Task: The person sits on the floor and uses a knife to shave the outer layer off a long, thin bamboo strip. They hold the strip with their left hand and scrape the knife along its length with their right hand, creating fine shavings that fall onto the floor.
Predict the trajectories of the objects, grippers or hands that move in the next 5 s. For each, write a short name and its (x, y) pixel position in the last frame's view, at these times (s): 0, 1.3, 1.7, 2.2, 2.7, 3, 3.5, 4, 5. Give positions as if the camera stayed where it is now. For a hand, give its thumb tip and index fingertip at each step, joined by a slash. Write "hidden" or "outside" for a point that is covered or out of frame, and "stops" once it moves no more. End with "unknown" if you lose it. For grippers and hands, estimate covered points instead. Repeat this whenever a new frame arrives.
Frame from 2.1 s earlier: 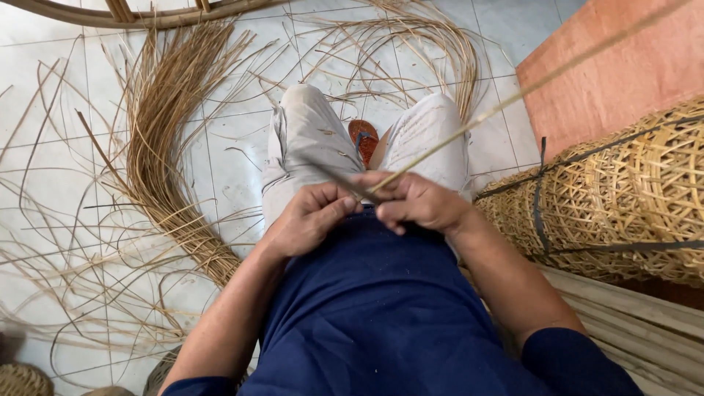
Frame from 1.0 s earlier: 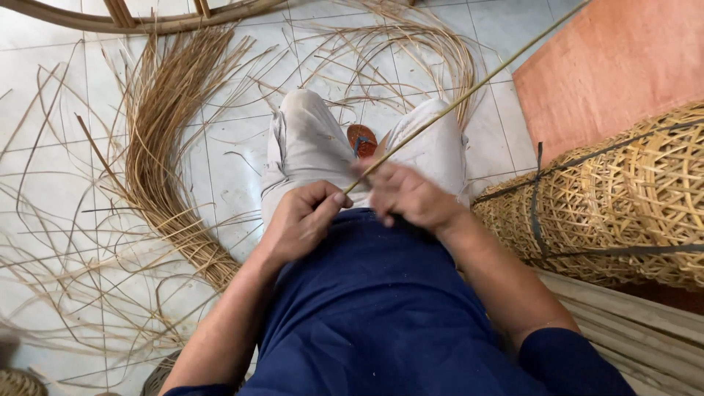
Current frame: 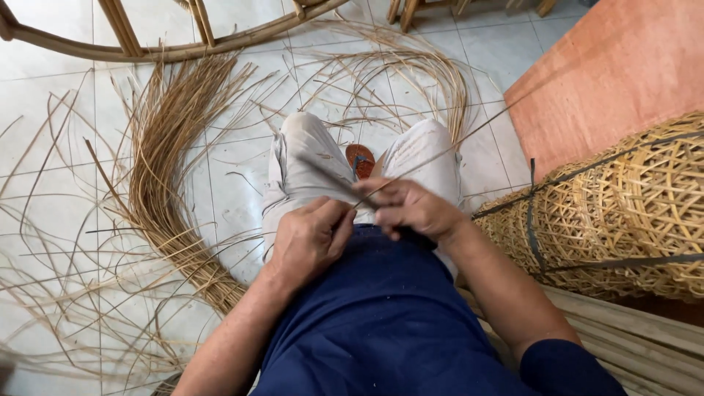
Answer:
black-handled knife: (363, 199) (379, 199) (349, 219) (394, 190) (411, 174) (350, 211) (366, 203) (410, 172) (334, 204)
long thin bamboo strip: (418, 166) (391, 165) (409, 173) (394, 170) (392, 157) (404, 173) (397, 161) (385, 158) (387, 157)
left hand: (355, 215)/(349, 218) (332, 225)/(340, 236) (348, 225)/(350, 236) (336, 229)/(339, 235) (338, 218)/(341, 223) (356, 211)/(349, 218) (338, 215)/(349, 225) (332, 221)/(343, 227) (357, 212)/(358, 220)
right hand: (376, 219)/(358, 185) (376, 205)/(366, 188) (369, 237)/(345, 206) (392, 197)/(377, 172) (406, 177)/(386, 151) (370, 232)/(346, 201) (373, 215)/(349, 184) (405, 173)/(390, 135) (355, 228)/(341, 177)

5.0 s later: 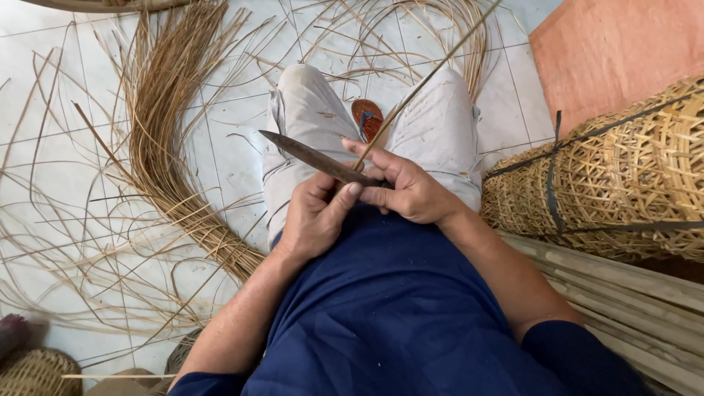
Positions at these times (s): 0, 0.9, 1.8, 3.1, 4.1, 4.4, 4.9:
black-handled knife: (336, 169) (333, 177) (330, 179) (333, 167) (344, 149) (352, 146) (365, 160)
long thin bamboo strip: (394, 114) (391, 117) (387, 120) (371, 119) (381, 121) (379, 116) (368, 106)
left hand: (360, 180)/(362, 188) (357, 185)/(360, 186) (356, 195)/(354, 182) (351, 177)/(352, 172) (340, 181)/(344, 165) (343, 181)/(347, 167) (333, 176)/(347, 177)
right hand: (358, 196)/(342, 139) (353, 199)/(334, 138) (350, 199)/(334, 138) (354, 190)/(343, 138) (343, 171)/(365, 169) (355, 162)/(367, 172) (371, 180)/(351, 137)

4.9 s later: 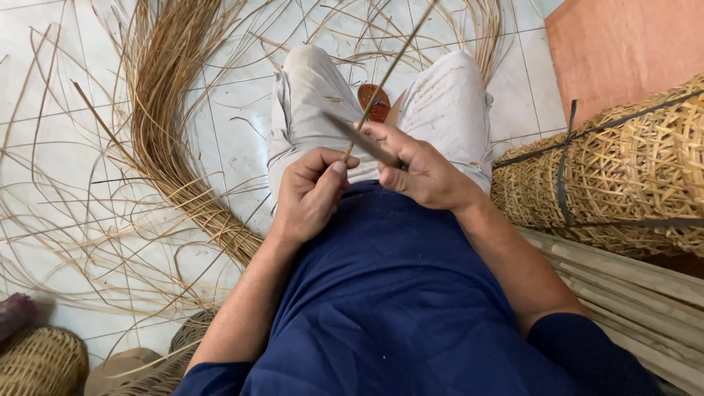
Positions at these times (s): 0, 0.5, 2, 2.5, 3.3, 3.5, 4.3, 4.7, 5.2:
black-handled knife: (374, 148) (346, 170) (383, 134) (358, 165) (431, 128) (374, 163) (439, 117) (423, 136) (370, 171)
long thin bamboo strip: (378, 91) (386, 99) (394, 121) (403, 104) (395, 98) (407, 109) (395, 107) (397, 107) (411, 109)
left hand: (340, 165)/(354, 166) (348, 173)/(359, 165) (354, 170)/(361, 161) (354, 166)/(358, 175) (345, 171)/(356, 181) (363, 175)/(367, 189) (346, 173)/(350, 183) (350, 175)/(351, 177) (353, 177)/(348, 177)
right hand: (380, 170)/(360, 124) (364, 187)/(347, 147) (374, 157)/(370, 138) (378, 185)/(349, 152) (425, 126)/(406, 75) (391, 187)/(362, 143) (432, 119)/(414, 71) (419, 137)/(398, 99) (383, 188)/(354, 152)

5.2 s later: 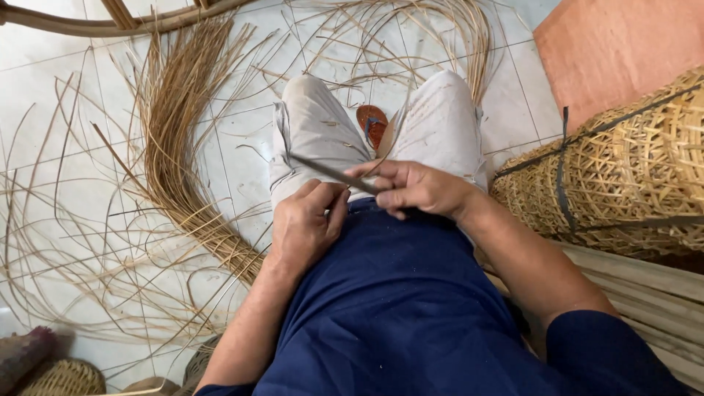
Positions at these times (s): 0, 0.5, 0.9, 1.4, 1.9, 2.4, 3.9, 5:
black-handled knife: (363, 187) (434, 129) (413, 146) (415, 138) (411, 150) (376, 167) (359, 161) (351, 175)
long thin bamboo strip: (398, 126) (392, 128) (388, 126) (388, 127) (393, 132) (402, 143) (395, 119) (387, 112)
left hand: (347, 193)/(343, 194) (346, 194)/(346, 195) (339, 189)/(346, 186) (344, 194)/(348, 202) (344, 202)/(348, 206) (346, 202)/(340, 202) (359, 183)/(371, 183) (361, 175)/(362, 177)
right hand: (376, 202)/(347, 170) (421, 117)/(405, 84) (405, 146)/(382, 113) (407, 141)/(385, 105) (407, 151)/(382, 118) (389, 181)/(365, 158) (373, 184)/(357, 142) (371, 195)/(353, 155)

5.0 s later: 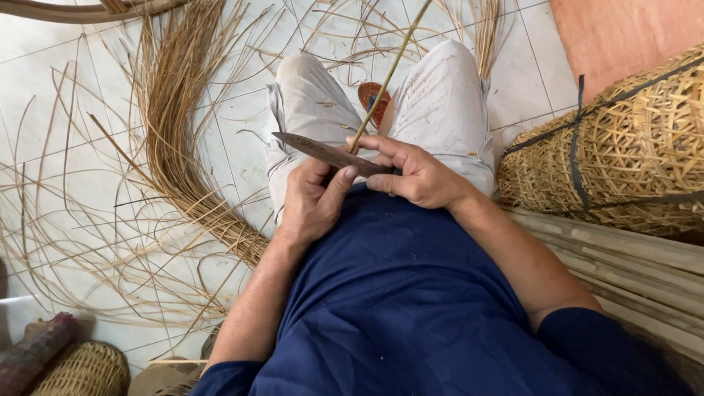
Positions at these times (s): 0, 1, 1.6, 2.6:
black-handled knife: (347, 162) (348, 156) (350, 155) (349, 124)
long thin bamboo strip: (381, 93) (376, 102) (373, 103) (365, 46)
left hand: (355, 162)/(357, 164) (350, 159)/(347, 169) (350, 163)/(348, 172) (353, 159)/(341, 145)
right hand: (369, 182)/(348, 140) (365, 176)/(354, 134) (362, 175)/(350, 133) (369, 150)/(375, 82)

